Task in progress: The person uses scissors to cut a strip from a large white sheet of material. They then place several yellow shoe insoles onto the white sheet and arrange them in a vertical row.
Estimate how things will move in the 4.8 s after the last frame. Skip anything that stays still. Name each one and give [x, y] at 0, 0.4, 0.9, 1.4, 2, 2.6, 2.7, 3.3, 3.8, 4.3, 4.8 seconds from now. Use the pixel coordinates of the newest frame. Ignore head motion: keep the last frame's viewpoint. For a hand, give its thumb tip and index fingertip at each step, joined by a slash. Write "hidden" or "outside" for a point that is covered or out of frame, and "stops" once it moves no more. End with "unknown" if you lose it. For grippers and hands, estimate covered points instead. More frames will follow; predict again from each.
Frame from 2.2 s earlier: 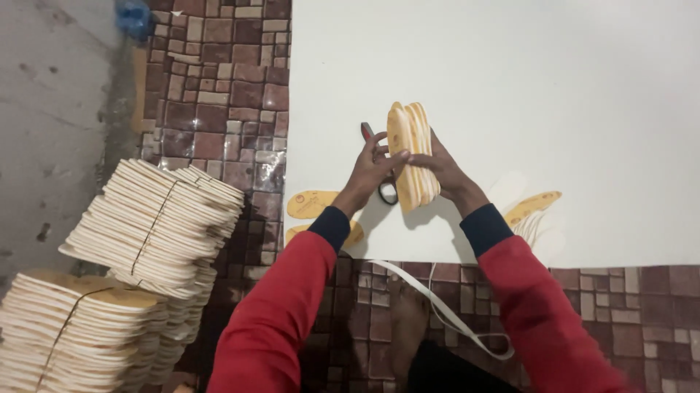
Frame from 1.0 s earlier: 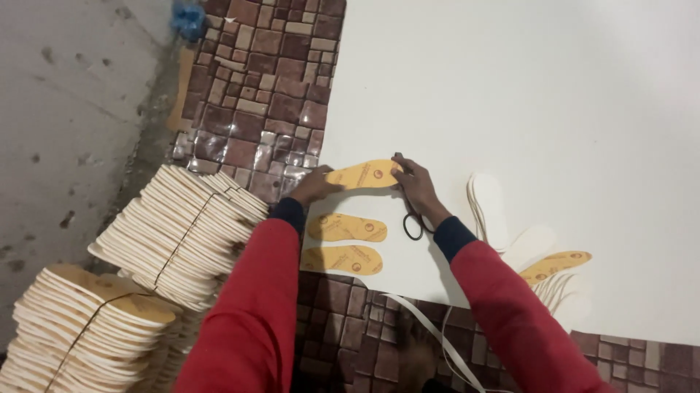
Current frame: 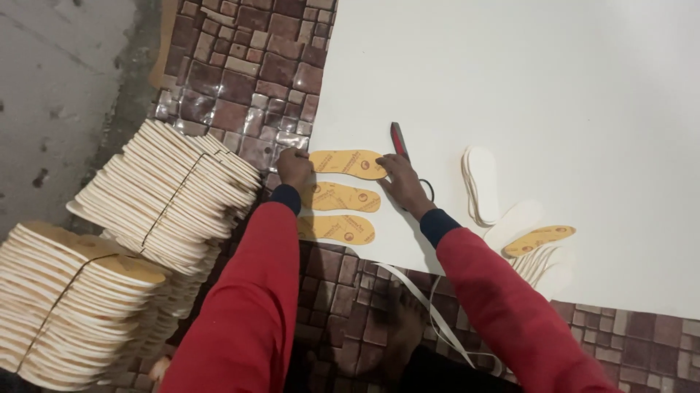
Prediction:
red and black scissors: [406, 164] [406, 164] [406, 164] [406, 164] [406, 164] [406, 164] [406, 164] [406, 164] [415, 166] [451, 213] [451, 213]
left hand: [309, 167]/[308, 157] [313, 166]/[310, 160] [305, 167]/[306, 160] [303, 167]/[306, 160] [307, 170]/[308, 165] [308, 167]/[308, 161] [310, 168]/[309, 161] [315, 163]/[308, 157] [346, 150]/[344, 148] [370, 154]/[368, 153] [371, 156]/[371, 155]
right hand: [377, 180]/[376, 160] [377, 182]/[375, 161] [378, 185]/[375, 165] [377, 186]/[375, 167] [378, 185]/[375, 168] [379, 185]/[376, 167] [378, 185]/[375, 167] [380, 185]/[376, 168] [407, 177]/[416, 161] [462, 193]/[474, 189] [486, 196]/[512, 175]

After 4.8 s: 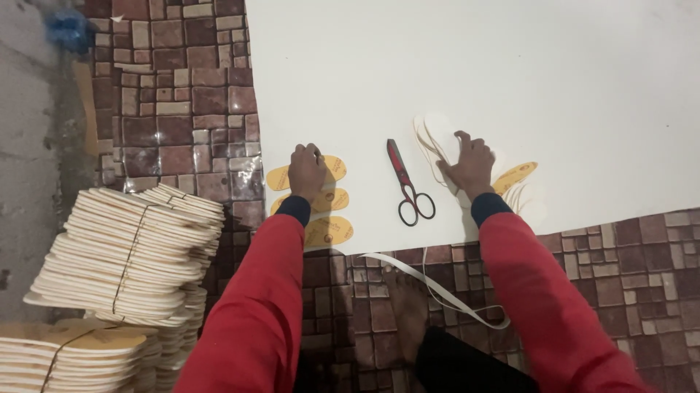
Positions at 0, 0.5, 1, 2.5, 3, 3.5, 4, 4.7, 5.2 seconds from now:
stack of insoles: [442, 147] [437, 145] [384, 135] [430, 141] stops
yellow shoe insole: hidden hidden [369, 139] [312, 132] [304, 145] stops
left hand: [318, 159]/[317, 158] [317, 160]/[316, 159] [358, 128]/[337, 106] [271, 143]/[269, 133] [270, 158]/[266, 146] [274, 160]/[268, 150] [272, 157]/[266, 147] [268, 157]/[266, 147] [266, 156]/[266, 147]
right hand: [440, 162]/[458, 135] [430, 169]/[457, 131] [390, 151]/[371, 148] [349, 139]/[345, 117] [341, 152]/[335, 132] stops

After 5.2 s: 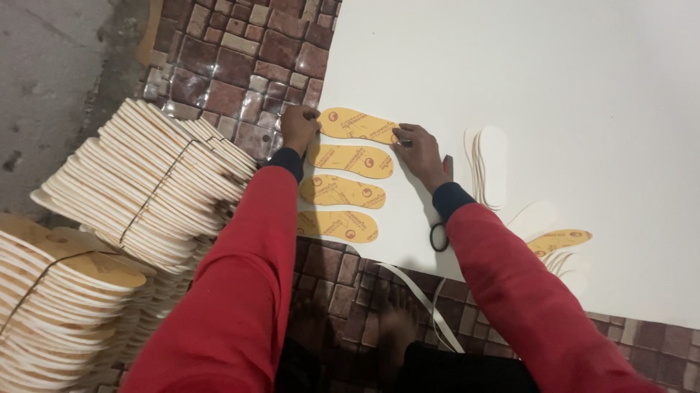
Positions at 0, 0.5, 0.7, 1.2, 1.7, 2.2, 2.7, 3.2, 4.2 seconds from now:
stack of insoles: [486, 166] [486, 166] [486, 166] [468, 162] [461, 146] [465, 145] [469, 143] [475, 140] [475, 140]
yellow shoe insole: hidden hidden hidden hidden [400, 143] [410, 98] [395, 74] [381, 66] [365, 95]
left hand: [316, 123]/[319, 114] [319, 120]/[310, 105] [334, 109]/[329, 96] [385, 117]/[384, 110] [401, 126]/[399, 115] [406, 110]/[412, 94] [359, 79]/[348, 62] [337, 61]/[334, 60] [327, 99]/[325, 89]
right hand: [394, 145]/[394, 129] [414, 138]/[413, 122] [463, 151]/[503, 116] [454, 152]/[489, 121] [446, 124]/[485, 102] [421, 87]/[423, 87] [436, 72]/[429, 79] [423, 70]/[414, 71] [397, 114]/[396, 98]

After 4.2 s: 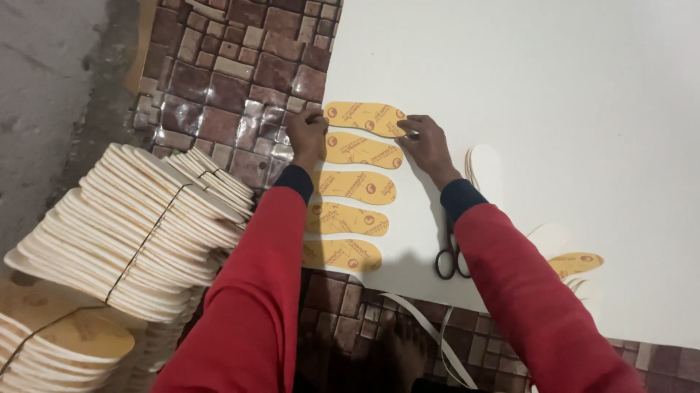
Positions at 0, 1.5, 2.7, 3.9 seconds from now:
left hand: [326, 122]/[324, 112] [323, 119]/[310, 107] [325, 120]/[316, 109] [326, 119]/[320, 109]

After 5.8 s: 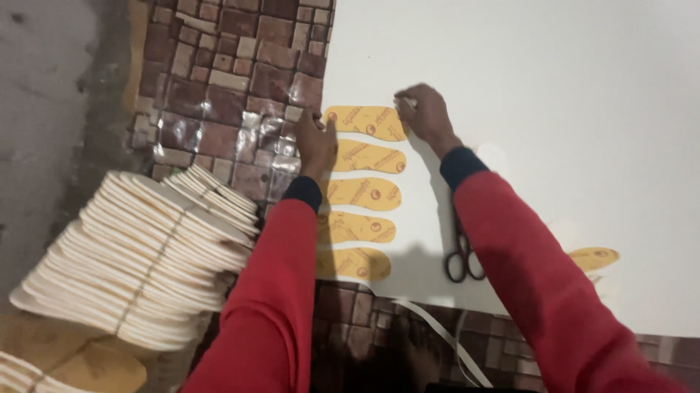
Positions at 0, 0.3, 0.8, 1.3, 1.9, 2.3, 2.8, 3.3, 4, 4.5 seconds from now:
stack of insoles: [490, 162] [490, 162] [490, 162] [490, 162] [475, 177] [447, 164] [459, 156] [486, 189] stops
yellow shoe insole: hidden hidden hidden hidden hidden hidden [432, 170] [398, 123] [375, 81] [373, 80]
left hand: [331, 114]/[320, 116] [332, 111]/[321, 115] [335, 121]/[319, 111] [338, 128]/[316, 114] [366, 125]/[358, 110] [436, 144]/[429, 110] [425, 134]/[415, 114] [362, 108]/[351, 101] [336, 85]/[330, 72] [333, 85]/[327, 73]
right hand: [399, 100]/[396, 93] [371, 63]/[372, 53] [367, 55]/[368, 54] [403, 72]/[407, 77] [461, 170]/[494, 142] [441, 139]/[441, 118] [456, 130]/[460, 118] [437, 139]/[433, 130] [409, 103]/[414, 82] [409, 100]/[412, 84]

